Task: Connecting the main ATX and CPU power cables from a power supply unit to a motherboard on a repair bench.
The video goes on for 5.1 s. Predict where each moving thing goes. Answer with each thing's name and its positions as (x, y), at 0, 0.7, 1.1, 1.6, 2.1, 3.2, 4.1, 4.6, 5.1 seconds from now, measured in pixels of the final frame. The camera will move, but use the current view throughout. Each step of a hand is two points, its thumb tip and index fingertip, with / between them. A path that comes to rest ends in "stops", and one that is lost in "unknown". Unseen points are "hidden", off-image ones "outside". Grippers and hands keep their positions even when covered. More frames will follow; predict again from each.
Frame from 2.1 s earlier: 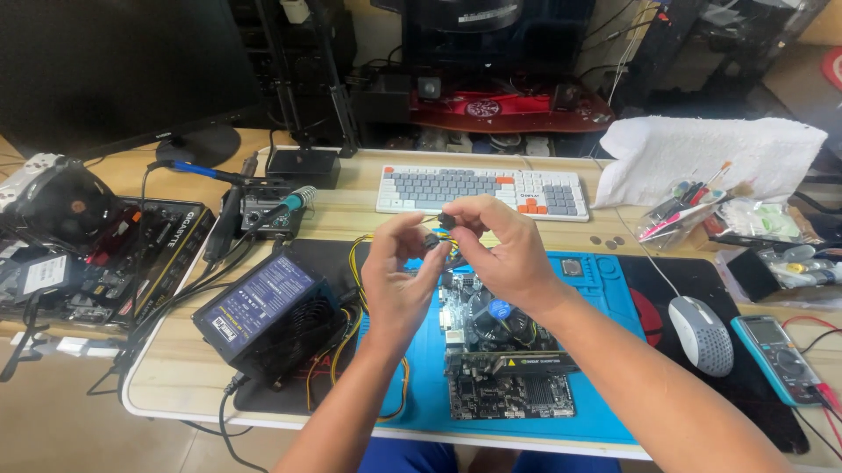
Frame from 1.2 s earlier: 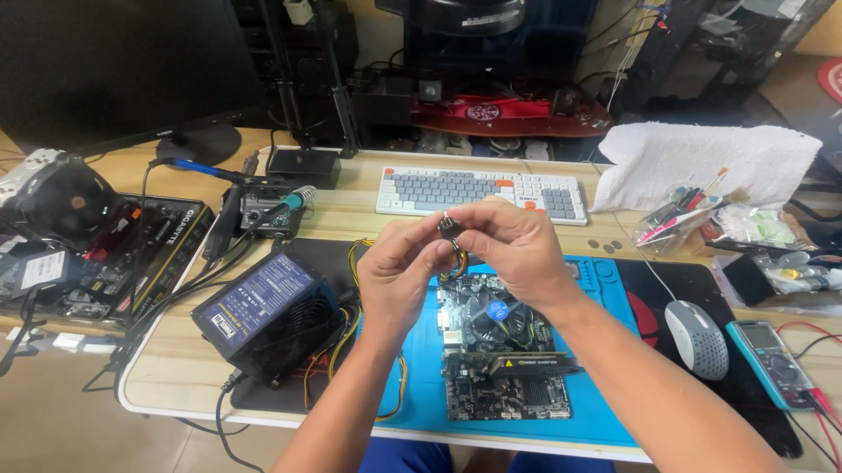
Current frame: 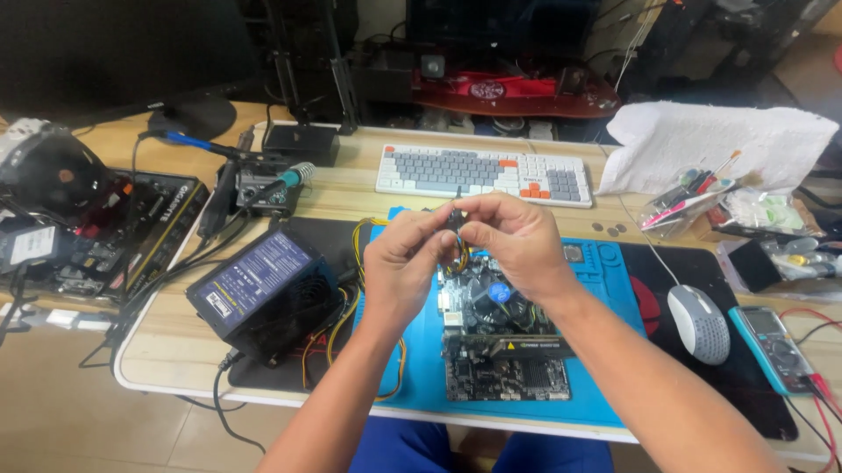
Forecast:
yellow and black CPU power cable with split connector: (457, 226) (466, 222) (468, 226) (477, 239) (490, 288) (505, 290) (501, 290) (499, 294) (498, 298)
left hand: (450, 235)/(444, 206) (458, 229)/(450, 201) (460, 234)/(458, 207) (469, 252)/(465, 224) (481, 300)/(479, 270) (500, 305)/(494, 273) (496, 298)/(490, 269) (494, 300)/(489, 271) (490, 303)/(489, 277)
right hand: (453, 229)/(454, 203) (476, 215)/(477, 189) (467, 225)/(470, 203) (478, 241)/(481, 220) (491, 291)/(494, 269) (509, 298)/(508, 276) (513, 303)/(511, 281) (507, 306)/(503, 284) (503, 307)/(503, 286)

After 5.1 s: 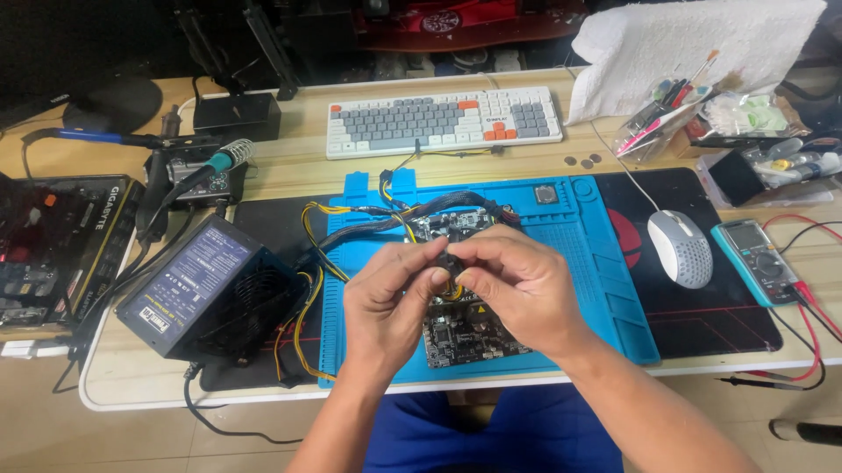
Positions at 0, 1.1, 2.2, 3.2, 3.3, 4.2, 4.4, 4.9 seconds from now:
yellow and black CPU power cable with split connector: (450, 264) (465, 262) (465, 265) (467, 266) (468, 264) (470, 267) (470, 272) (469, 278)
left hand: (443, 271)/(437, 243) (458, 276)/(452, 245) (457, 273)/(453, 240) (457, 278)/(456, 246) (459, 280)/(458, 248) (463, 282)/(462, 252) (466, 291)/(451, 259) (464, 291)/(456, 265)
right hand: (456, 274)/(454, 250) (469, 263)/(471, 242) (469, 278)/(474, 254) (471, 270)/(474, 247) (473, 265)/(474, 240) (472, 275)/(476, 252) (474, 274)/(477, 252) (478, 281)/(477, 258)

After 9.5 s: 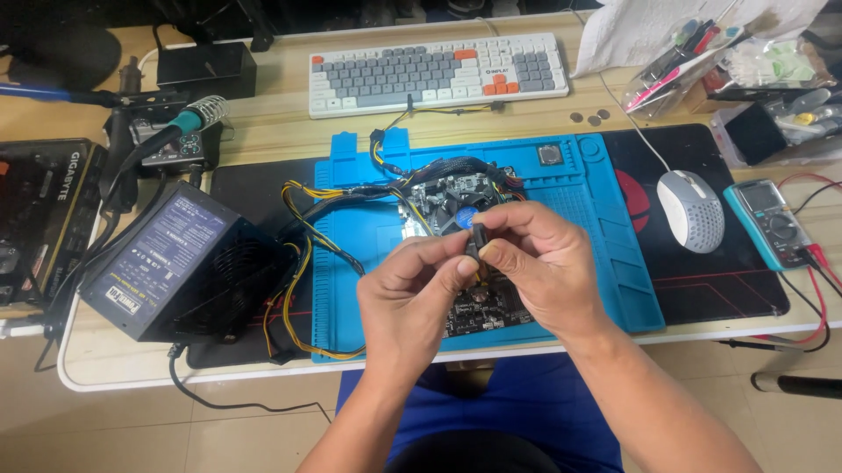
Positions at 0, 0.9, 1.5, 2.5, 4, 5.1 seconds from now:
yellow and black CPU power cable with split connector: (476, 246) (470, 232) (477, 135) stops
left hand: (474, 258)/(462, 234) (461, 241)/(454, 220) (465, 133)/(472, 112) (466, 140)/(457, 114) (464, 143)/(460, 121) (465, 146)/(461, 126)
right hand: (480, 246)/(482, 220) (474, 235)/(475, 213) (480, 125)/(481, 97) (488, 128)/(495, 90) (479, 120)/(478, 107) (479, 119)/(478, 107)

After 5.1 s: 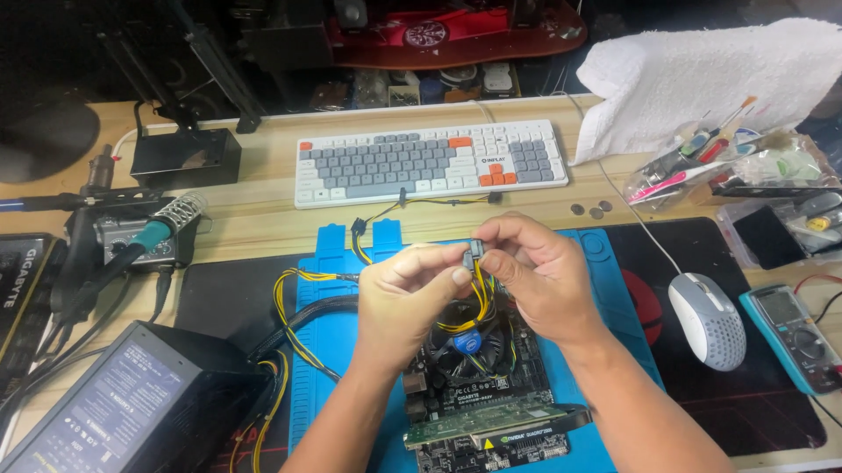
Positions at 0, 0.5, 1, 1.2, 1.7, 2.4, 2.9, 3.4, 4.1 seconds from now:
left hand: (466, 275)/(461, 250) (469, 276)/(461, 253) (460, 271)/(455, 245) (456, 267)/(450, 241) (451, 266)/(443, 238) (454, 272)/(440, 244) (465, 276)/(454, 248) (464, 277)/(459, 251) (464, 277)/(459, 253)
right hand: (481, 254)/(480, 236) (477, 258)/(472, 245) (474, 260)/(470, 247) (475, 262)/(467, 246) (475, 268)/(467, 252) (469, 271)/(465, 252) (475, 260)/(470, 245) stops

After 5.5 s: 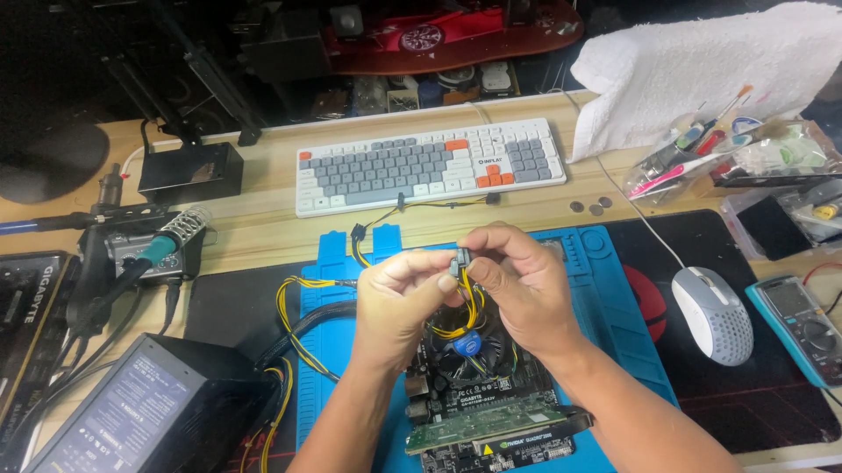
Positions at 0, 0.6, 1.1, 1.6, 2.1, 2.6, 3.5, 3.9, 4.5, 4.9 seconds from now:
yellow and black CPU power cable with split connector: (462, 267) (461, 264) (464, 261) (463, 263) (462, 260) (462, 259) (459, 264) (448, 260) (419, 239) (417, 265)
left hand: (456, 279)/(451, 253) (454, 276)/(449, 252) (461, 274)/(452, 248) (457, 275)/(452, 249) (460, 273)/(451, 247) (457, 272)/(448, 247) (457, 276)/(440, 244) (453, 270)/(436, 243) (424, 239)/(415, 232) (414, 278)/(415, 254)
right hand: (470, 260)/(467, 246) (471, 258)/(466, 243) (473, 254)/(469, 241) (473, 258)/(467, 243) (474, 252)/(467, 239) (470, 255)/(466, 240) (471, 258)/(457, 242) (458, 277)/(456, 254) (428, 244)/(415, 244) (426, 261)/(420, 260)

